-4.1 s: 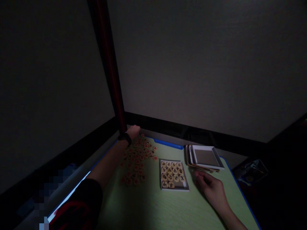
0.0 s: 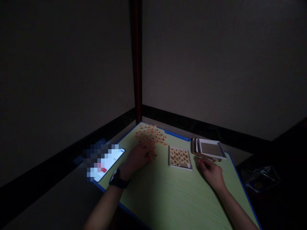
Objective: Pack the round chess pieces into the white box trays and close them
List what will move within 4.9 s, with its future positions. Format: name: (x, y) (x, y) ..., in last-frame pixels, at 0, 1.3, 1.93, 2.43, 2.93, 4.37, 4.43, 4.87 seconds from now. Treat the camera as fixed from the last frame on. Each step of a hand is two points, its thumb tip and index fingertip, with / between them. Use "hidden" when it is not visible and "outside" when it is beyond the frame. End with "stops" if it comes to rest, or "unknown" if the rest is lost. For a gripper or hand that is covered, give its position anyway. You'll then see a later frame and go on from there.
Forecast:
left hand: (150, 157)/(151, 154) (141, 149)/(143, 150) (141, 140)/(142, 143) (142, 136)/(143, 134) unknown

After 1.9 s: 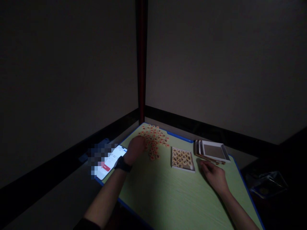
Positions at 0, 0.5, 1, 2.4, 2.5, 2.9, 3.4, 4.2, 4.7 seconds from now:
left hand: (143, 140)/(144, 143) (145, 136)/(146, 134) unknown
right hand: (201, 163)/(199, 163) (202, 163)/(199, 163) (201, 162)/(198, 163) (201, 162)/(196, 163) (201, 162)/(196, 163) (201, 162)/(196, 164) (201, 163)/(196, 163) (196, 168)/(193, 171) (173, 140)/(169, 140)

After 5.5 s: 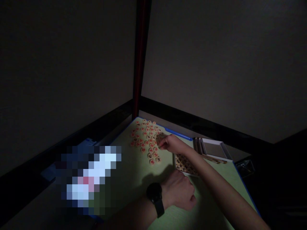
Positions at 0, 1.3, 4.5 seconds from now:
round wooden chess piece, red character: hidden (151, 147) (179, 166)
right hand: (165, 147)/(160, 149) (154, 149)/(151, 148) (167, 145)/(163, 146)

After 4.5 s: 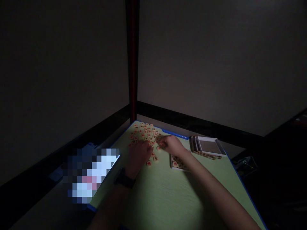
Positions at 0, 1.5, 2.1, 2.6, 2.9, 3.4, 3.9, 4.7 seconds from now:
round wooden chess piece, red character: hidden (161, 144) (158, 147) (162, 146) (178, 154) (182, 162) (181, 165) (181, 165)
left hand: (151, 147)/(148, 149) (153, 150)/(153, 152) (152, 149)/(153, 152) (162, 144)/(163, 146) (165, 149)/(163, 146) (167, 153)/(164, 148) (169, 158)/(167, 149) (165, 150)/(162, 144)
right hand: (163, 145)/(160, 146) (164, 145)/(160, 146) (160, 149)/(158, 149) (160, 149)/(158, 145) (179, 157)/(174, 155) (183, 167)/(180, 166) (184, 164)/(180, 164) (184, 164)/(182, 164)

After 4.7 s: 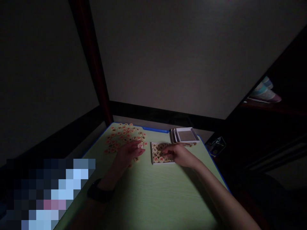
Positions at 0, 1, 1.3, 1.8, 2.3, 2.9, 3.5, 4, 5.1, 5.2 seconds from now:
left hand: (143, 148)/(142, 142) (155, 162)/(157, 157) (155, 165)/(157, 159) (154, 166)/(157, 159) (153, 166)/(156, 159) (153, 167)/(155, 159) (152, 166)/(155, 157) (147, 171)/(153, 163) (115, 145)/(114, 146) (115, 145)/(114, 145)
right hand: (165, 157)/(162, 158) (168, 152)/(168, 153) (166, 158)/(163, 159) (168, 153)/(163, 154) (170, 155)/(164, 155) (175, 148)/(170, 148) (172, 151)/(167, 153) (169, 156)/(164, 157) (159, 148)/(155, 150) (157, 145)/(153, 148)

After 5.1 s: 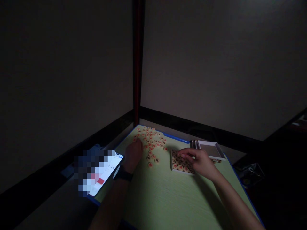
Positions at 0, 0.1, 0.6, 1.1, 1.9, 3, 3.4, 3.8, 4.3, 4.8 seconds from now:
left hand: (140, 144)/(139, 145) (140, 143)/(139, 144) (145, 147)/(145, 147) (150, 154)/(149, 154) (151, 150)/(151, 153) stops
right hand: (182, 155)/(177, 156) (179, 152)/(175, 153) (173, 147)/(173, 152) (167, 136)/(163, 134) (153, 132)/(151, 132) (152, 132)/(150, 134) (156, 131)/(152, 132) (156, 137)/(155, 137) (153, 131)/(151, 132) (153, 133)/(150, 134)

